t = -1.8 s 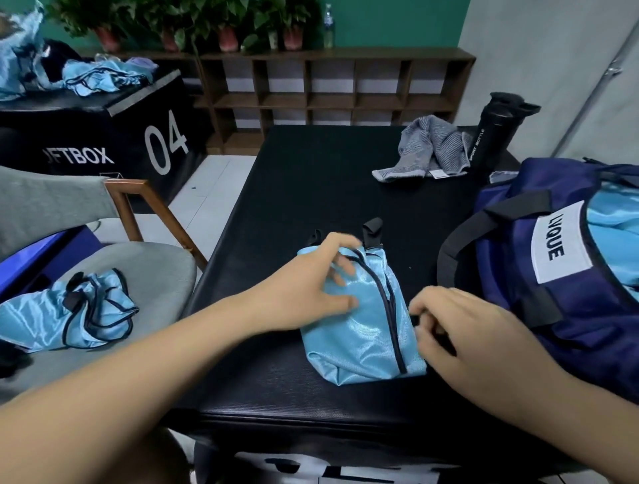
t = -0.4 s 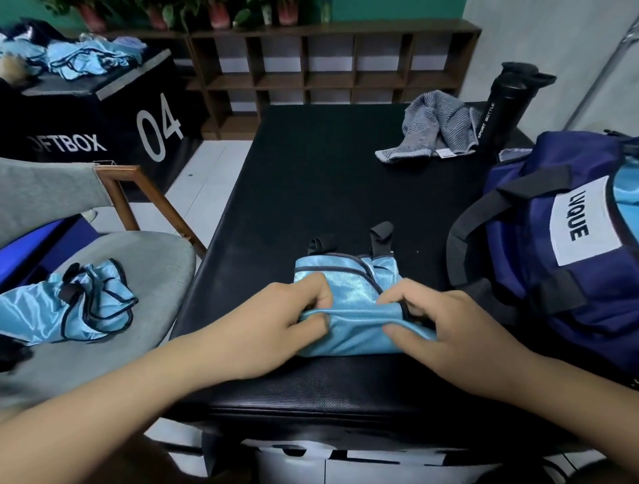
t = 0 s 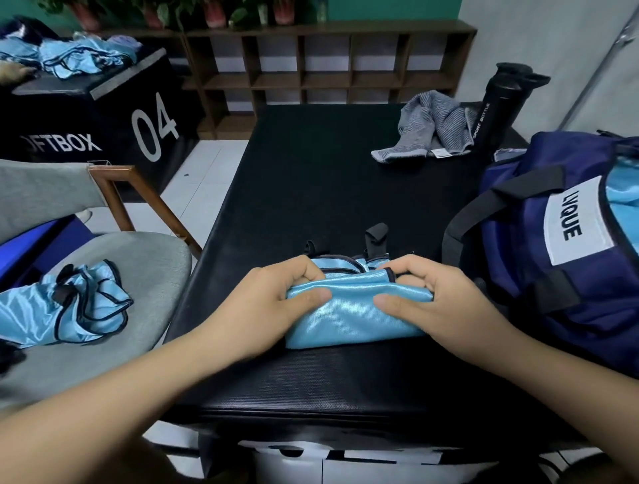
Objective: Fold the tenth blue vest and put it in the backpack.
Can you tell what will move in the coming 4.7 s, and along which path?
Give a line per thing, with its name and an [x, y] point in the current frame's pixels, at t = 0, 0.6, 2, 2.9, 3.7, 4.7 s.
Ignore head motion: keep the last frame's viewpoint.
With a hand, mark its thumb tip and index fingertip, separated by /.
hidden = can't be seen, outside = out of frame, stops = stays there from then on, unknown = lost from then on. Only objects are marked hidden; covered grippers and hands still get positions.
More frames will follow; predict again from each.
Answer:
light blue vest: [351, 309] [349, 316] [409, 269] outside outside outside
left hand: [326, 290]/[318, 294] [317, 272]/[296, 287] [377, 207]/[376, 167] outside outside outside
right hand: [380, 297]/[379, 283] [373, 274]/[398, 282] [378, 236]/[366, 203] outside [626, 250]/[603, 226] outside

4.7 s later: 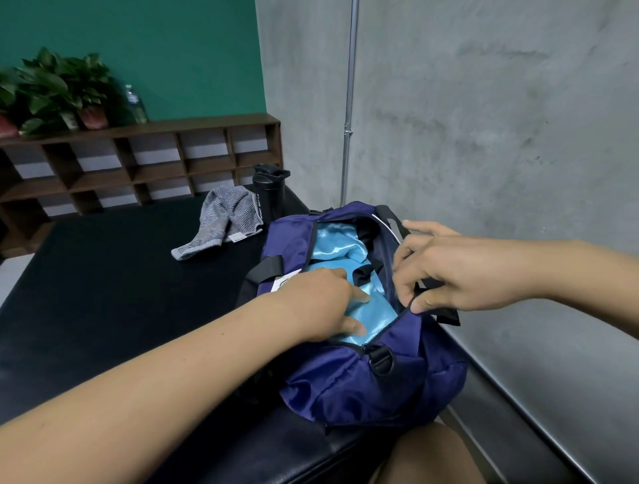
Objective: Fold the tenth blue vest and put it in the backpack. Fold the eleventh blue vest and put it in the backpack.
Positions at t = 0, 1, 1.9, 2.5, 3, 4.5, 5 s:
light blue vest: [361, 304] [327, 288] hidden hidden hidden hidden hidden
left hand: [367, 327]/[374, 291] [151, 327]/[161, 296] outside outside outside unknown
right hand: [411, 305]/[415, 303] [201, 317]/[194, 315] outside outside outside outside outside

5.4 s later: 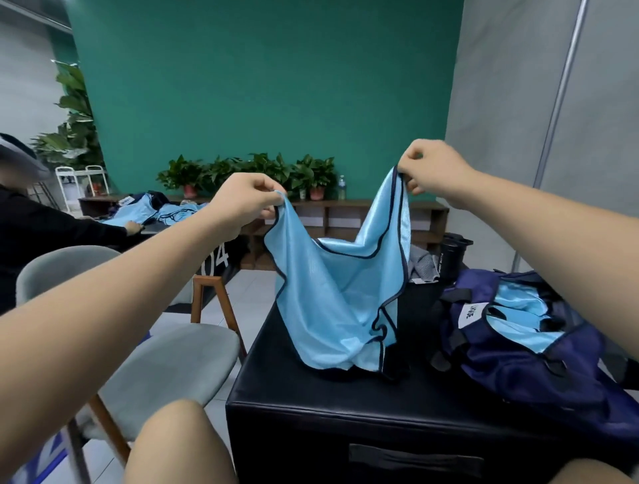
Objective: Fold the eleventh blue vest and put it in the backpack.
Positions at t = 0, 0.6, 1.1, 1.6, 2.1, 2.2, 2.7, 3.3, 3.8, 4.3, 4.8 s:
light blue vest: [339, 289] [348, 320] [370, 306] [379, 312] [360, 331] [359, 340] [353, 340] [353, 329] [358, 336] [363, 337] [366, 315]
left hand: [278, 200]/[281, 202] [332, 198]/[330, 184] [314, 335]/[318, 318] [322, 360]/[320, 357] [304, 262]/[304, 266] [312, 245]/[308, 247] [346, 218]/[339, 223] [345, 194]/[340, 206] [320, 279]/[320, 285] [310, 368]/[309, 377] [292, 265]/[290, 269]
right hand: [404, 165]/[405, 171] [351, 212]/[354, 212] [391, 184]/[388, 183] [404, 193]/[404, 193] [405, 226]/[408, 225] [392, 230]/[398, 227] [345, 236]/[354, 239] [329, 208]/[343, 220] [358, 192]/[364, 203] [370, 194]/[378, 202] [397, 168]/[407, 175]

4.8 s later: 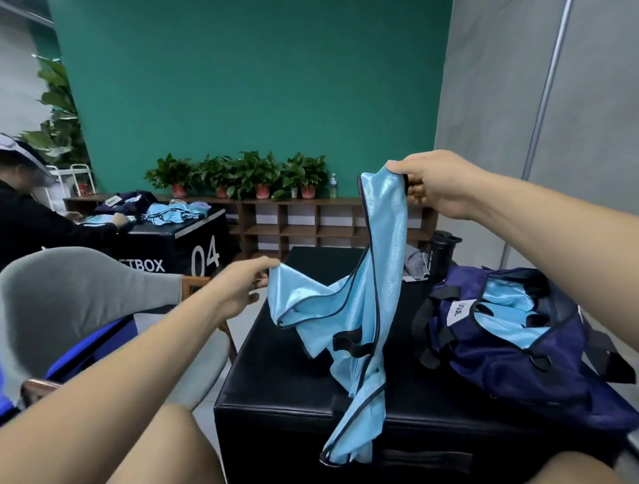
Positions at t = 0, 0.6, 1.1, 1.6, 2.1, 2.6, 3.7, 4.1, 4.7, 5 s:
light blue vest: [354, 314] [335, 276] [405, 313] [389, 328] [364, 322] [362, 321] [368, 331] [372, 328] [350, 290] [343, 263]
left hand: [281, 264]/[279, 269] [201, 99]/[203, 107] [328, 177]/[325, 167] [392, 151]/[394, 150] [364, 127]/[349, 140] [366, 136]/[357, 152] [330, 388]/[301, 393] [302, 363]/[297, 363] [211, 159]/[221, 156] [170, 77]/[179, 76]
right hand: [384, 166]/[394, 173] [456, 61]/[458, 77] [408, 107]/[416, 115] [380, 144]/[385, 148] [385, 155]/[383, 160] [348, 163]/[354, 177] [375, 154]/[379, 154] [390, 149]/[394, 149] [469, 96]/[468, 95] [494, 48]/[496, 49]

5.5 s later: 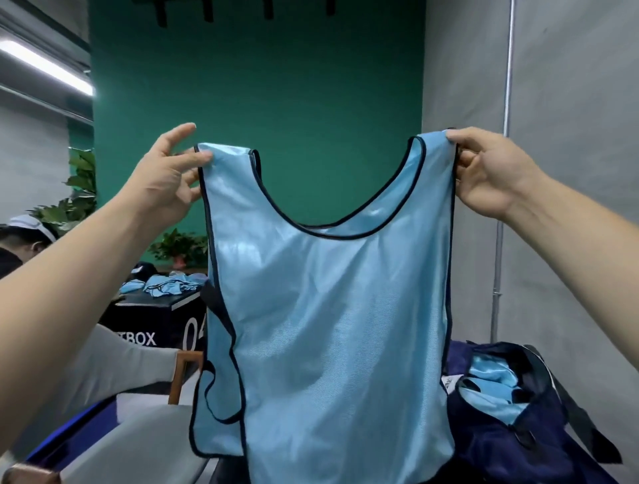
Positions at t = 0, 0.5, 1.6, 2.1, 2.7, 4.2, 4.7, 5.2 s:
light blue vest: [332, 334] [337, 373] [335, 412] [330, 415] [330, 426] [326, 408] stops
left hand: [212, 158]/[198, 127] [250, 240]/[245, 222] [276, 314]/[275, 318] [285, 326]/[282, 331] [286, 344]/[281, 340] [253, 433]/[240, 432] [245, 459]/[234, 445] outside/[376, 464]
right hand: [446, 136]/[441, 139] [414, 211]/[409, 213] [374, 305]/[377, 308] [367, 318]/[370, 320] [368, 331]/[370, 330] [396, 454]/[409, 446] [396, 445]/[416, 445] [397, 433]/[408, 442]

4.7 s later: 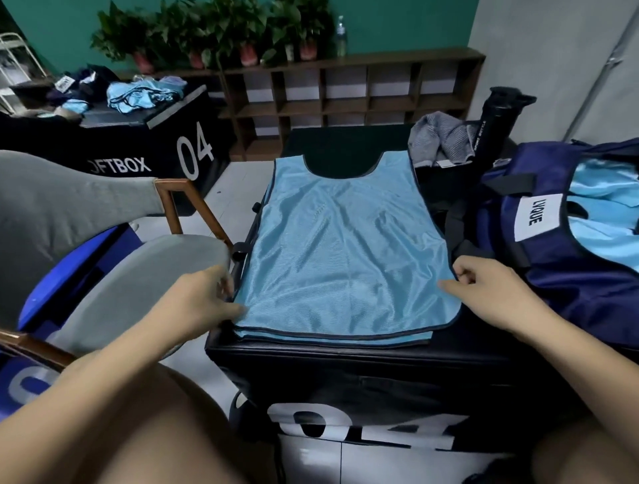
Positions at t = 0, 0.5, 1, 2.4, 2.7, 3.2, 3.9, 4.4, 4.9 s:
left hand: [246, 307]/[228, 294] [425, 344]/[415, 312] [400, 296]/[397, 299] [252, 290]/[233, 291] [244, 296]/[238, 303] [234, 309]/[222, 315] [228, 320]/[214, 327] [261, 243]/[255, 232] [274, 226]/[273, 228]
right hand: [440, 286]/[472, 288] [448, 275]/[461, 285] [430, 304]/[441, 268] [472, 321]/[462, 317] [465, 319]/[463, 316] [436, 334]/[434, 333] [476, 345]/[471, 340] [426, 268]/[419, 264] [420, 236]/[421, 238]

